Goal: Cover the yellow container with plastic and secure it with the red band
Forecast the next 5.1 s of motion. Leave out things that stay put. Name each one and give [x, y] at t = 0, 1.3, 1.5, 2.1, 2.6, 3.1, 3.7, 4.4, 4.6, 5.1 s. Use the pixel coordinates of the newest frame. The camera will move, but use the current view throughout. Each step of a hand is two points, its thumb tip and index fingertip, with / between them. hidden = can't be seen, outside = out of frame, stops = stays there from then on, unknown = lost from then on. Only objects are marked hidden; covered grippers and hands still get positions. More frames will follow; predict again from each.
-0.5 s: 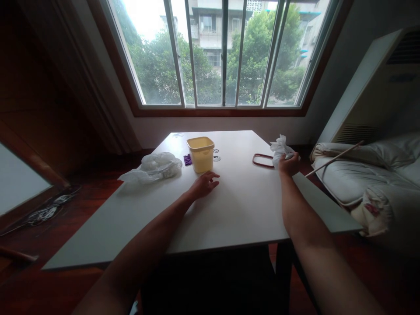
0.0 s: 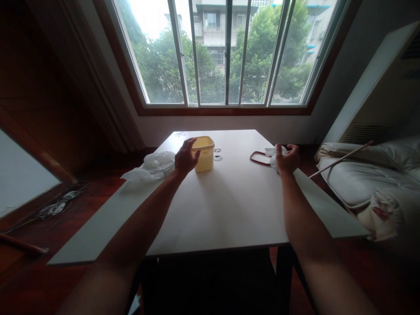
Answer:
yellow plastic container: [203, 154] [226, 155] stops
purple cloth: hidden [191, 158] [189, 162] [219, 181] [218, 185] [221, 181] [220, 182] [219, 180] [224, 180] [220, 181]
left hand: [199, 151]/[197, 140] [204, 165]/[198, 163] [203, 172]/[198, 169] [219, 194]/[223, 196] [218, 188]/[219, 186] [214, 180]/[216, 182] [215, 177]/[219, 176] [212, 170]/[212, 175] [214, 170]/[215, 175] [217, 176]/[215, 175]
right hand: [278, 145]/[287, 146] [235, 156]/[239, 145] [234, 156]/[238, 146] [221, 189]/[217, 187] [223, 181]/[220, 182] [224, 174]/[221, 174] [226, 180]/[227, 179] [229, 172]/[229, 170] [229, 168]/[230, 168] [223, 181]/[222, 174]

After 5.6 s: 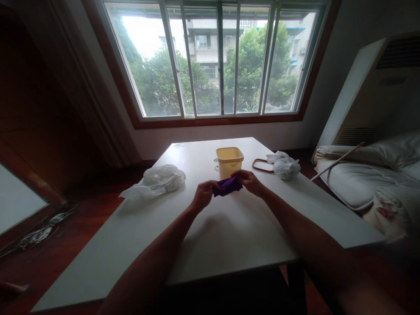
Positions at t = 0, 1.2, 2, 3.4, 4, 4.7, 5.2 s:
yellow plastic container: [230, 163] [230, 163] [219, 170] [223, 183] [226, 184] [229, 186] [234, 188]
purple cloth: [227, 186] [234, 181] [235, 190] [231, 191] [232, 193] [233, 194] [234, 196]
left hand: [215, 190]/[219, 189] [226, 189]/[225, 191] [223, 192]/[199, 165] [225, 198]/[222, 172] [227, 200]/[225, 174] [229, 202]/[228, 176] [233, 204]/[229, 175]
right hand: [235, 179]/[232, 177] [238, 174]/[237, 157] [234, 182]/[234, 176] [235, 188]/[228, 190] [228, 194]/[225, 196] [235, 199]/[228, 201] [227, 202]/[222, 197]

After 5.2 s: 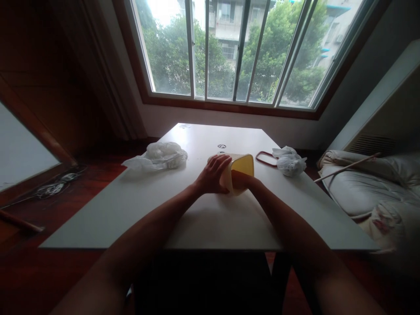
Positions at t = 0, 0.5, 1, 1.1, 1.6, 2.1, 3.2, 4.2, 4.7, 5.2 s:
yellow plastic container: [234, 173] [231, 170] [227, 169] [225, 167] [226, 166] [227, 167] [228, 167] [232, 170] stops
purple cloth: [232, 182] [233, 185] [231, 177] [229, 177] [227, 174] [231, 172] [234, 167] [237, 165] [236, 163] [244, 154]
left hand: [231, 189]/[232, 159] [226, 185]/[225, 153] [227, 184]/[227, 158] [225, 181]/[224, 156] [224, 181]/[223, 155] [225, 181]/[225, 157] [228, 183]/[229, 157] stops
right hand: [225, 187]/[220, 182] [238, 186]/[228, 189] [232, 185]/[222, 187] [231, 185]/[221, 188] [228, 179]/[221, 179] [234, 177]/[225, 173] [235, 173]/[222, 164] [238, 171]/[228, 161] [238, 168]/[231, 157] [234, 160]/[231, 159]

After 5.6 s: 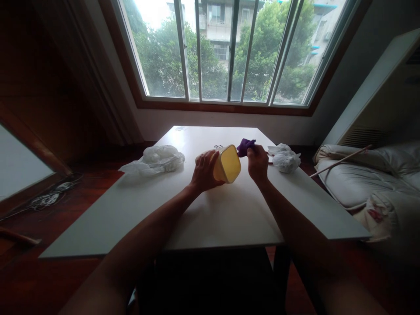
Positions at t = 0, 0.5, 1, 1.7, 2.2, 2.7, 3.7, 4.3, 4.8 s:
yellow plastic container: [224, 165] [226, 170] [224, 168] [226, 170] [225, 166] [219, 161] [217, 158] [222, 156] [224, 149]
purple cloth: [245, 147] [234, 158] [228, 164] [231, 168] [233, 170] [238, 162] [274, 171] stops
left hand: [225, 180]/[219, 152] [228, 184]/[227, 157] [225, 181]/[224, 153] [226, 185]/[230, 159] [222, 178]/[220, 153] [218, 175]/[211, 147] [218, 169]/[198, 144] [213, 167]/[210, 161] [204, 171]/[201, 162]
right hand: [246, 151]/[244, 149] [223, 173]/[219, 165] [228, 171]/[224, 169] [226, 176]/[222, 170] [232, 179]/[223, 179] [247, 159]/[241, 157] [225, 175]/[224, 163] [231, 168]/[233, 169] [234, 170]/[234, 168]

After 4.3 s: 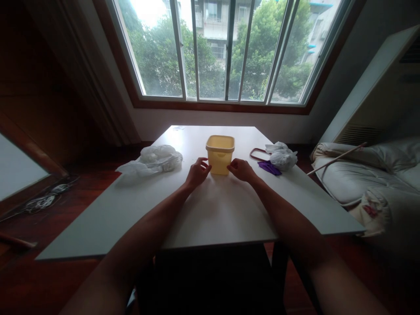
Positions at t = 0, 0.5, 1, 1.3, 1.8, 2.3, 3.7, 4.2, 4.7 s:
yellow plastic container: [220, 155] [222, 146] stops
loose translucent plastic bag: [154, 161] [154, 161] [164, 163] [199, 167] [205, 167] [205, 169] [225, 167] [223, 171] [214, 180]
left hand: [211, 166]/[208, 160] [203, 170]/[199, 162] [187, 170]/[180, 168] [216, 180]/[218, 178] [217, 183]/[219, 164] [213, 174]/[219, 163] [190, 165]/[194, 163] [188, 163]/[192, 156] [221, 180]/[221, 171]
right hand: [229, 167]/[231, 168] [232, 169]/[232, 167] [227, 173]/[225, 167] [223, 178]/[218, 166] [233, 168]/[230, 168] [223, 179]/[221, 171] [262, 151]/[261, 149] [256, 152]/[254, 149] [220, 177]/[217, 175]

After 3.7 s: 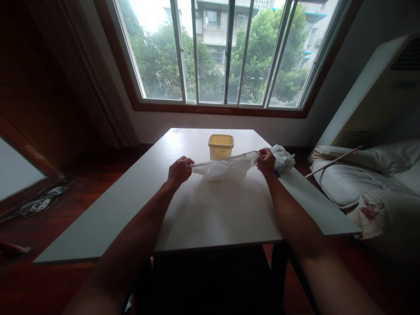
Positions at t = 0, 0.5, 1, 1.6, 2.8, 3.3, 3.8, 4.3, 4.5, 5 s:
loose translucent plastic bag: [224, 170] [222, 173] [213, 183] [212, 181] [219, 177] [216, 183] [221, 180] [228, 169] [227, 176] [227, 172]
left hand: [189, 168]/[194, 165] [188, 166]/[191, 159] [220, 183]/[220, 173] [205, 166]/[213, 166] [197, 165]/[202, 163] [208, 168]/[207, 159] [201, 168]/[204, 165] [195, 161]/[194, 161] [196, 161]/[194, 159] [186, 158]/[188, 157]
right hand: [260, 154]/[259, 152] [254, 154]/[252, 152] [220, 179]/[216, 177] [222, 186]/[220, 174] [245, 157]/[243, 155] [229, 168]/[229, 162] [240, 172]/[234, 166] [252, 153]/[251, 150] [242, 157]/[241, 153] [254, 158]/[252, 156]

